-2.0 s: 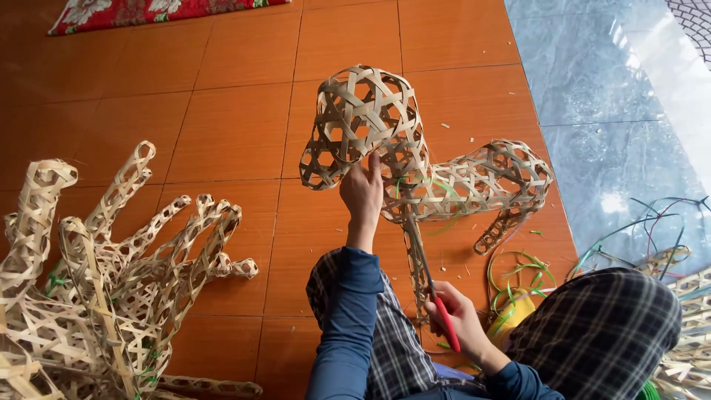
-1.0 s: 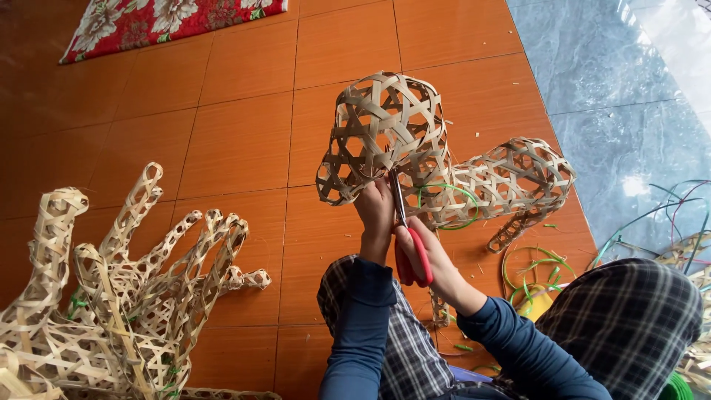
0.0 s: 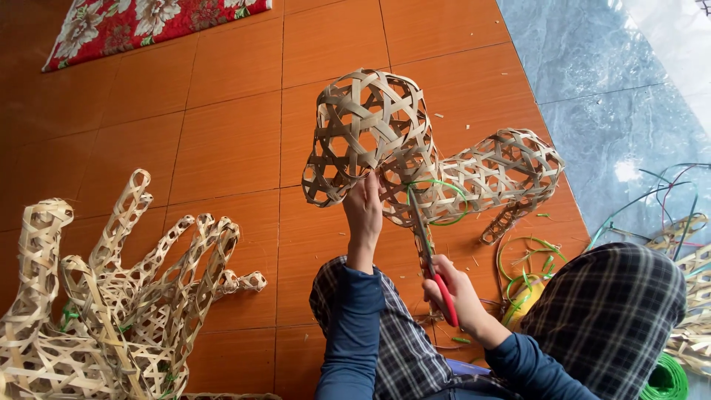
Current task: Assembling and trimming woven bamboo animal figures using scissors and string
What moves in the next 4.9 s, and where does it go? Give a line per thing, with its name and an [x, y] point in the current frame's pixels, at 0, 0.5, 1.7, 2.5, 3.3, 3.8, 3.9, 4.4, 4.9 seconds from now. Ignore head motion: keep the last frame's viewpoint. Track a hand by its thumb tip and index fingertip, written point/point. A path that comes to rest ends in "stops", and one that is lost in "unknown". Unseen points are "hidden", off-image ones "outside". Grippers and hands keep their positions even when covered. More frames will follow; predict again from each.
woven bamboo horse figure: [442, 183] [437, 187] [435, 192] [434, 197] [418, 194] [398, 186] [393, 173] stops
red-handled scissors: [430, 267] [438, 254] [449, 249] [443, 250] [482, 277] stops
short piece of green string: [453, 191] [453, 191] [376, 224] [370, 218] [366, 235] [387, 249] [409, 242] [503, 240] [516, 274]
left hand: [371, 176]/[381, 198] [386, 192]/[382, 208] [381, 195]/[386, 203] [377, 200]/[385, 209] [361, 197]/[367, 206] [391, 209]/[395, 215] [411, 219]/[412, 222] [439, 234]/[441, 233] [443, 271]/[446, 271]
right hand: [424, 282]/[421, 270] [425, 270]/[433, 254] [454, 263]/[450, 271] [431, 263]/[437, 252] [418, 313]/[425, 300] [433, 280]/[436, 264] [444, 264]/[439, 251] [612, 303]/[615, 293] [624, 318]/[621, 312]

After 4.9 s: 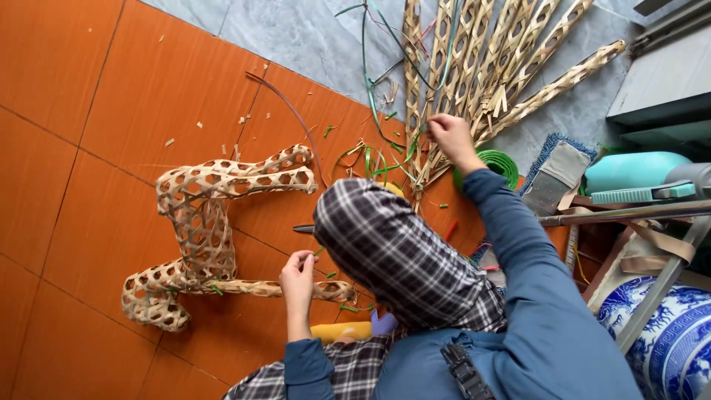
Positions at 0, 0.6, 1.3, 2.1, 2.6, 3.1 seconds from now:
green string spool: [494, 171] [475, 156] [429, 225] stops
woven bamboo tube: [558, 88] [558, 88] [527, 84] [527, 45] stops
long dark green strip: [368, 61] [368, 61] [368, 61] [368, 61] [371, 88] [314, 44]
left hand: [311, 259]/[314, 255] [289, 257]/[288, 248] [358, 243]/[355, 229] [354, 243]/[354, 230] [351, 246]/[351, 231] [347, 237]/[346, 220]
right hand: [432, 122]/[427, 119] [478, 136]/[483, 148] [488, 141]/[500, 142] [403, 99]/[405, 78] [359, 123]/[358, 128] [444, 95]/[490, 75]

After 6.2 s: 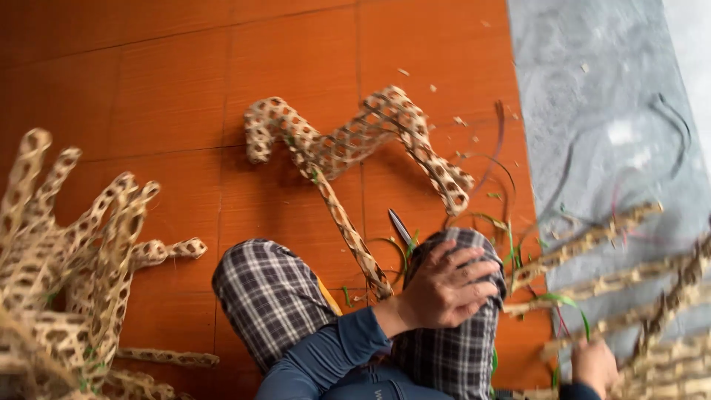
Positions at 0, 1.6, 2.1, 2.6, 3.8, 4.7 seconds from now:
woven bamboo tube: [633, 317] [633, 317] [633, 317] [636, 313] [693, 271] outside
left hand: [484, 295]/[493, 287] [486, 295]/[496, 289] [486, 294]/[497, 288] [485, 286]/[496, 279] [493, 290]/[503, 285] [462, 277]/[475, 273]

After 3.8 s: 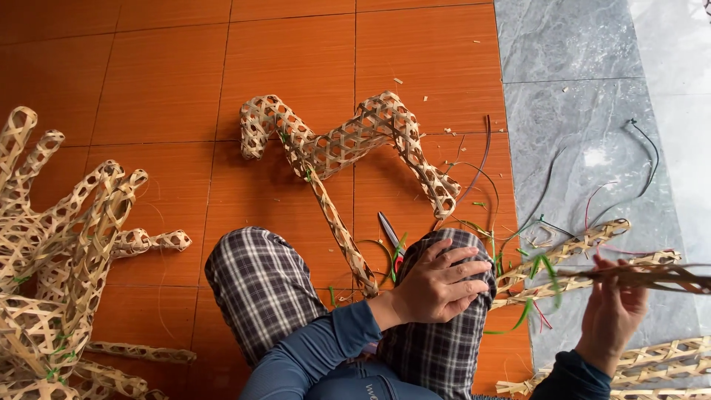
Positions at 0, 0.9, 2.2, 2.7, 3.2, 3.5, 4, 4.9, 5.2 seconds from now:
woven bamboo tube: [578, 282] [578, 282] [649, 264] outside hidden hidden hidden hidden hidden
woven bamboo tube: [655, 277] outside hidden hidden hidden hidden hidden hidden hidden
left hand: [475, 292]/[485, 288] [447, 278]/[460, 274] [446, 278]/[456, 273] [444, 275]/[454, 270] [446, 275]/[455, 270] [444, 277]/[451, 273] [451, 276]/[461, 273] [456, 282]/[465, 277] [459, 281]/[468, 277]
right hand: [611, 275]/[624, 261] outside [597, 259]/[612, 253] outside [576, 365]/[573, 367] [531, 357]/[547, 368] [529, 377]/[534, 379] outside outside

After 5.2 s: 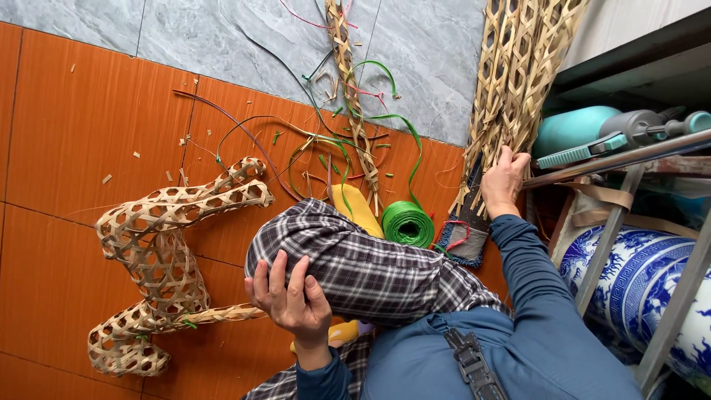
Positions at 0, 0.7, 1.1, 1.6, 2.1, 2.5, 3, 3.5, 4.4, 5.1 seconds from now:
woven bamboo tube: [348, 78] [348, 78] [348, 78] [348, 78] [348, 78] [346, 70] [122, 40] [73, 364] [161, 377] [58, 312]
thin red string: [331, 26] [331, 26] [331, 26] [331, 26] [331, 26] [331, 26] [331, 26] [331, 26] [162, 377] outside
left hand: [308, 276]/[308, 258] [315, 276]/[311, 255] [314, 276]/[312, 256] [316, 273]/[312, 252] [316, 276]/[314, 257] [315, 284]/[313, 263] [295, 283]/[295, 275] [110, 381]/outside outside outside
right hand: [500, 162]/[503, 145] [502, 160]/[513, 156] [502, 156]/[503, 142] [513, 149]/[515, 149] [438, 143]/[436, 139] [355, 137]/[368, 129] [269, 100]/[253, 73] [186, 227]/[159, 226] [236, 220]/[224, 217] [195, 184]/[198, 175]

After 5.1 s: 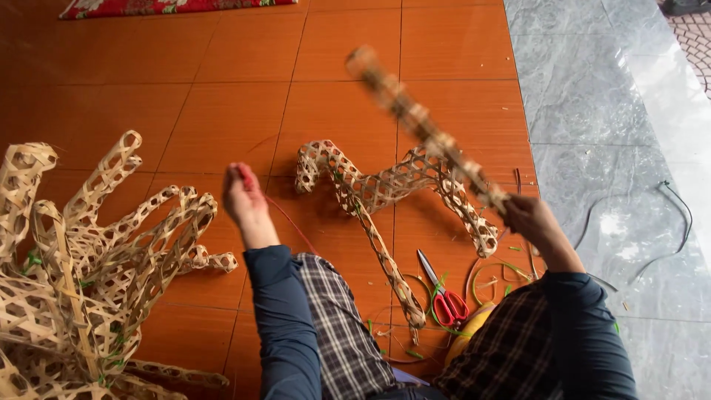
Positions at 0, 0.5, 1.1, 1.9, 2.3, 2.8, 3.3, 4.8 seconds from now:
woven bamboo tube: [428, 131] [395, 170] [373, 206] [412, 206] [414, 212] [368, 237] [409, 240] [352, 225]
left hand: [237, 173]/[229, 168] [260, 271]/[249, 273] [403, 203]/[410, 178] [427, 210]/[430, 180] [434, 217]/[441, 192] [450, 259]/[427, 263] [445, 249]/[432, 256] [432, 262]/[414, 271]
right hand: [502, 200]/[498, 199] [469, 200]/[472, 190] [458, 208]/[458, 206] [428, 207]/[436, 197] [442, 204]/[444, 196] [439, 214]/[437, 215] [439, 200]/[441, 202] [453, 239]/[433, 240]

